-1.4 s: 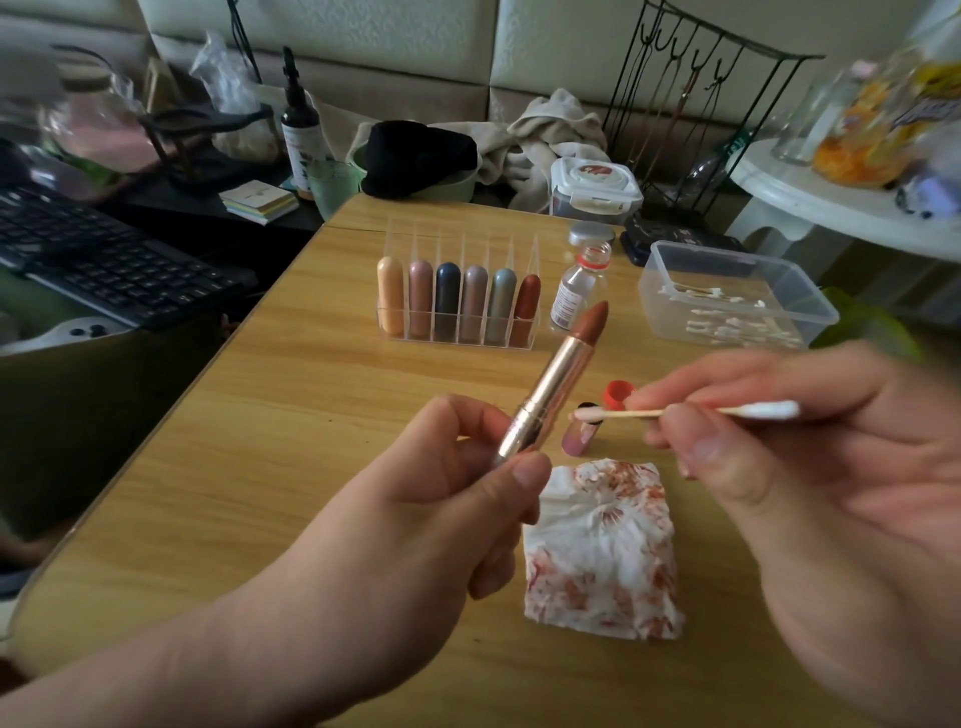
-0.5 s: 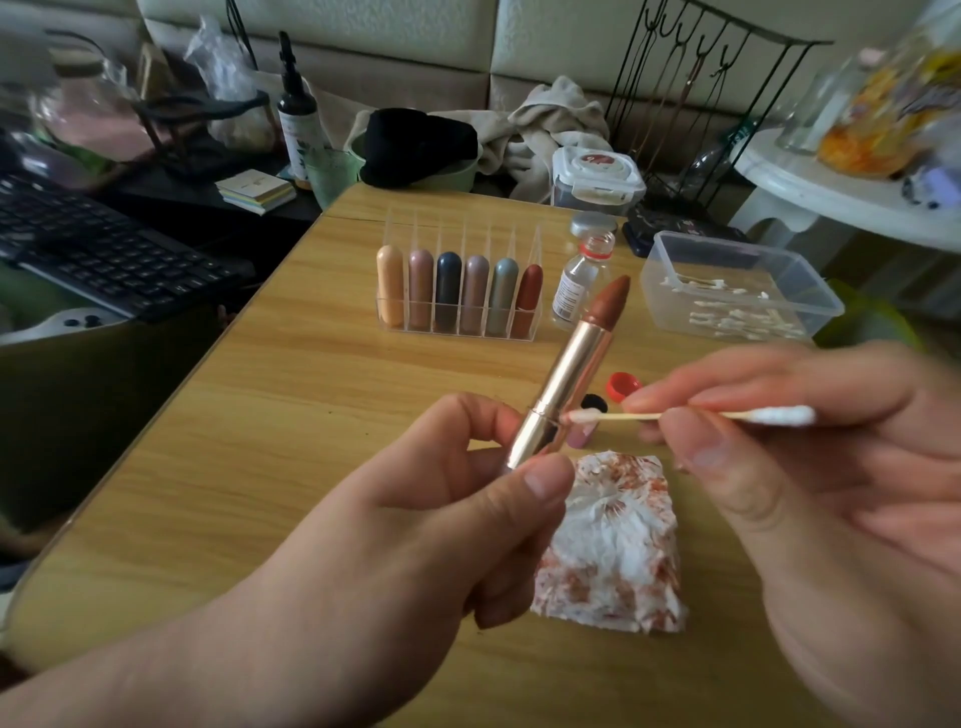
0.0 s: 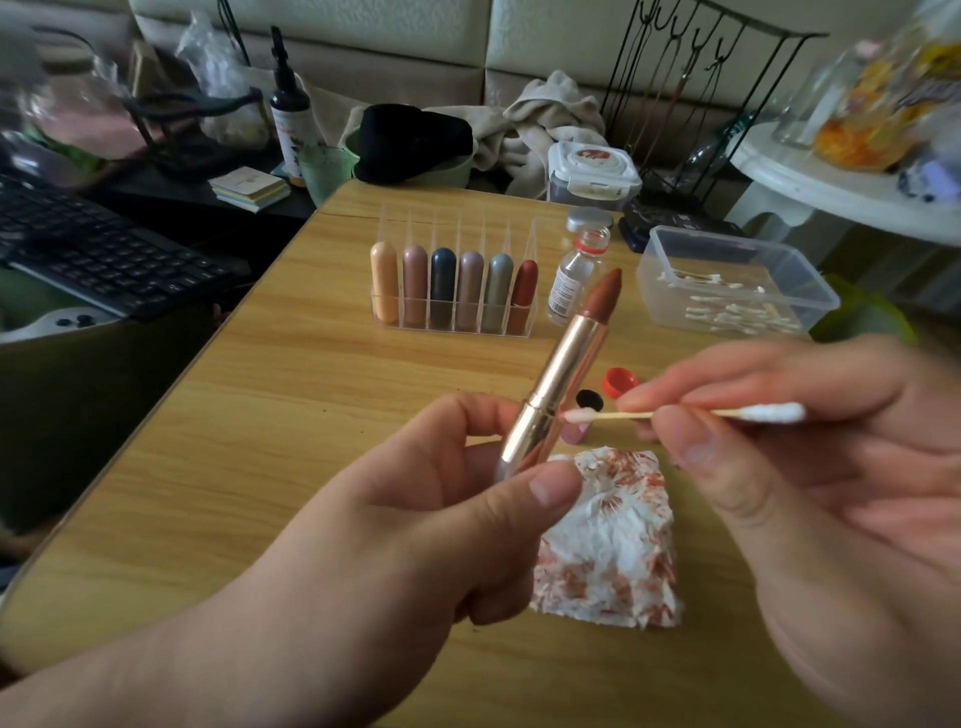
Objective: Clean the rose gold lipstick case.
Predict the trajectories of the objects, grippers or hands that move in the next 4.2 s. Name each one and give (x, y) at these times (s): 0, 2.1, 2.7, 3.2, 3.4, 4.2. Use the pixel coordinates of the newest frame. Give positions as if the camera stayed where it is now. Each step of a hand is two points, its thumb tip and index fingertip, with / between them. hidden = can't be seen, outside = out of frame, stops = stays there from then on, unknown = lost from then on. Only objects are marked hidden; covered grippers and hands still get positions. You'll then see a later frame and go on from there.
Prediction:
metallic pink-purple lipstick cap: (580, 419) (580, 419) (580, 419) (580, 419) (580, 419) (557, 482)
wooden cotton swab: hidden hidden (696, 362) (737, 349) (759, 343) (786, 394)

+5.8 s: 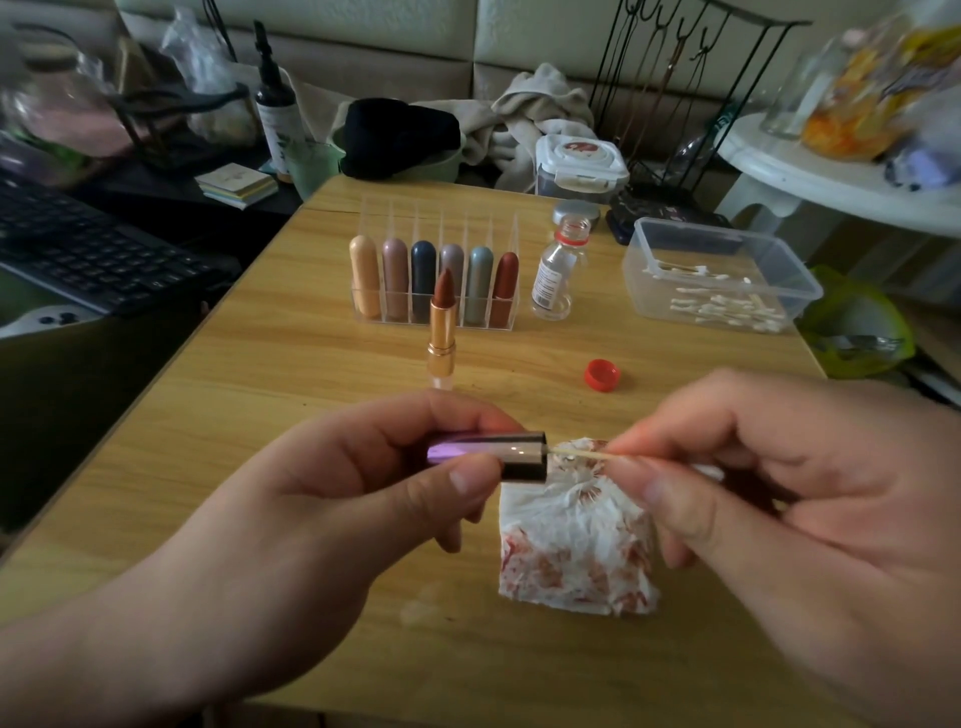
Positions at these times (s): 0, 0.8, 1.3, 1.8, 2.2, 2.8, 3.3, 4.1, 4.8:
metallic pink-purple lipstick cap: (488, 456) hidden hidden hidden (447, 402) (462, 452) (450, 475) (511, 475) (509, 469)
lipstick-stained white tissue: (577, 533) (577, 533) (577, 533) (577, 533) (577, 533) (577, 533) (574, 531) (573, 549) (603, 502)

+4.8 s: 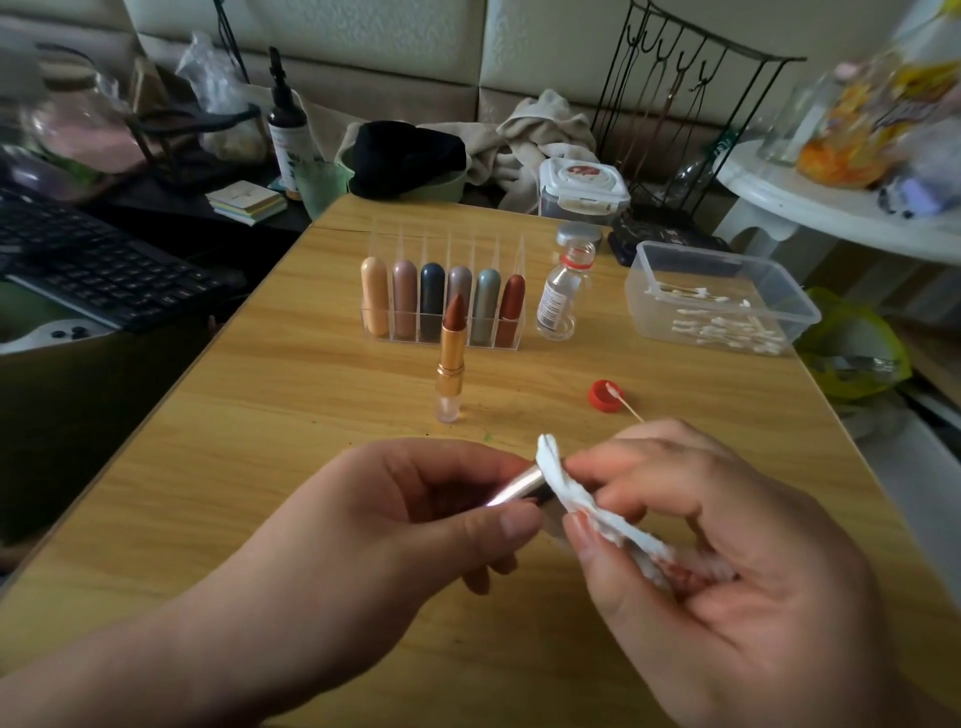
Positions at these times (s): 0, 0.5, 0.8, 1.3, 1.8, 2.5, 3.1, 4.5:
rose gold lipstick tube: (451, 360) (451, 360) (451, 360) (451, 360) (451, 360) (451, 360) (451, 360) (527, 404)
metallic pink-purple lipstick cap: (520, 491) (487, 486) (520, 501) (520, 507) (504, 494) (511, 498) (400, 407) (455, 418)
lipstick-stained white tissue: (613, 525) (575, 534) (602, 588) (574, 527) (588, 518) (570, 512) (599, 534) (573, 424)
left hand: (548, 512)/(552, 488) (506, 505)/(530, 505) (516, 517)/(540, 465) (521, 476)/(515, 532) (501, 436)/(501, 574) (516, 482)/(526, 549) (394, 408)/(417, 415) (569, 529)/(543, 512)
right hand: (575, 517)/(589, 510) (541, 580)/(547, 458) (549, 568)/(554, 452) (533, 547)/(540, 463) (546, 546)/(537, 467) (538, 533)/(523, 460) (590, 473)/(560, 423) (603, 477)/(556, 471)

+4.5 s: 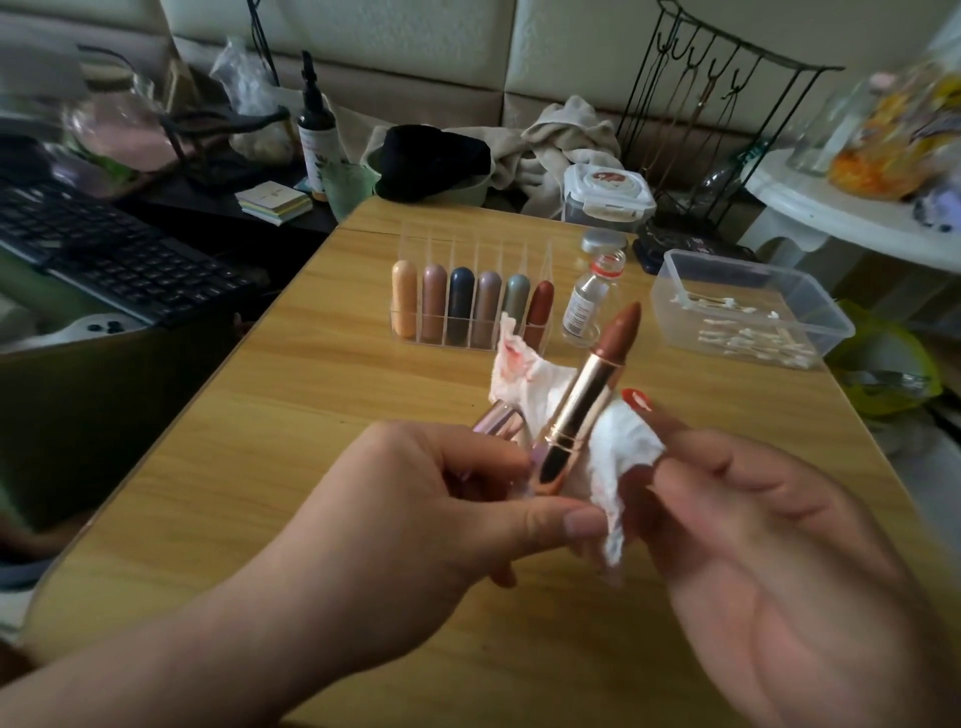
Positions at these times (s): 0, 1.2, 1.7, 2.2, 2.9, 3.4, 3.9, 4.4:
rose gold lipstick tube: (574, 414) (629, 494) (651, 490) (658, 481) (654, 486) (667, 481) (664, 475) (649, 480)
metallic pink-purple lipstick cap: (497, 425) (515, 447) (518, 441) (534, 465) (503, 433) (537, 453) (527, 438) (529, 435)
lipstick-stained white tissue: (601, 432) (617, 474) (631, 468) (632, 461) (646, 462) (664, 455) (662, 447) (664, 455)
left hand: (617, 541)/(583, 522) (645, 597)/(596, 550) (661, 593)/(592, 551) (638, 550)/(627, 553) (643, 603)/(604, 533) (605, 484)/(626, 568) (633, 529)/(614, 530) (623, 519)/(594, 527)
right hand: (658, 492)/(601, 482) (650, 575)/(634, 547) (664, 573)/(662, 548) (661, 552)/(669, 537) (675, 553)/(666, 526) (702, 506)/(685, 497) (693, 546)/(666, 504) (684, 549)/(659, 504)

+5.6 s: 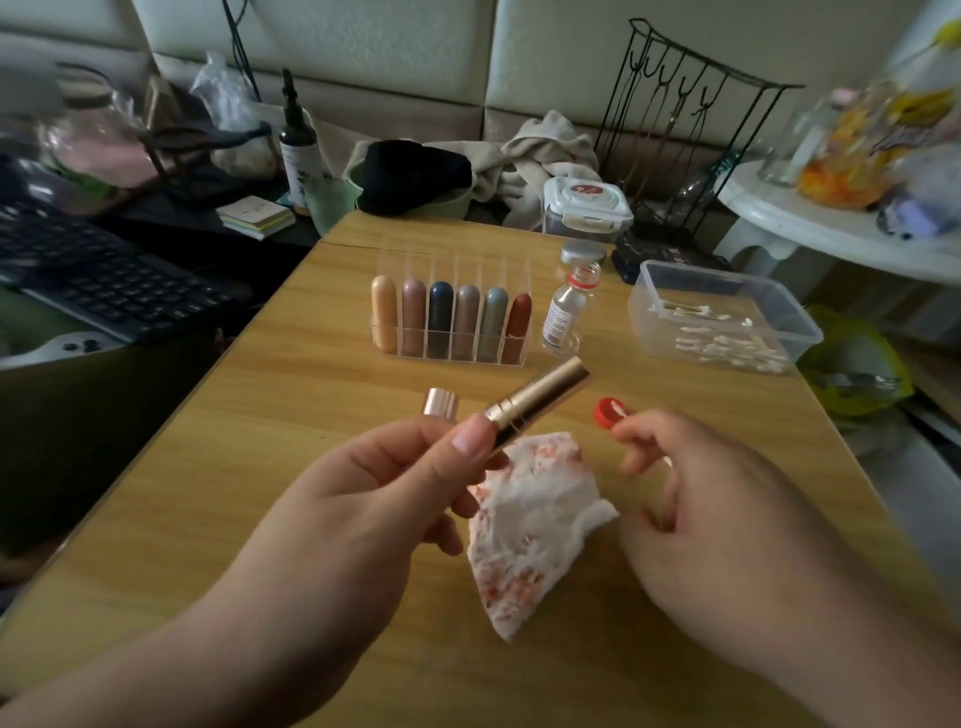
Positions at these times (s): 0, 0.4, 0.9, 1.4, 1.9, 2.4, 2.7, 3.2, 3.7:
rose gold lipstick tube: (510, 414) (567, 449) (615, 429) (634, 432) (555, 534) (531, 561) (553, 418) (533, 230) (528, 259)
metallic pink-purple lipstick cap: (438, 407) (494, 438) (501, 443) (494, 436) (522, 474) (545, 496) (562, 364) (551, 190) (544, 221)
left hand: (490, 453)/(503, 466) (546, 481)/(563, 497) (520, 469)/(569, 492) (466, 478)/(497, 429) (517, 464)/(533, 429) (577, 495)/(569, 449) (521, 421)/(523, 326) (483, 400)/(488, 416) (489, 405)/(490, 424)
right hand: (602, 496)/(588, 425) (553, 512)/(521, 464) (623, 473)/(601, 437) (693, 459)/(652, 453) (529, 565)/(554, 518) (522, 563)/(517, 515) (532, 434)/(556, 286) (521, 211)/(549, 164) (518, 236)/(536, 206)

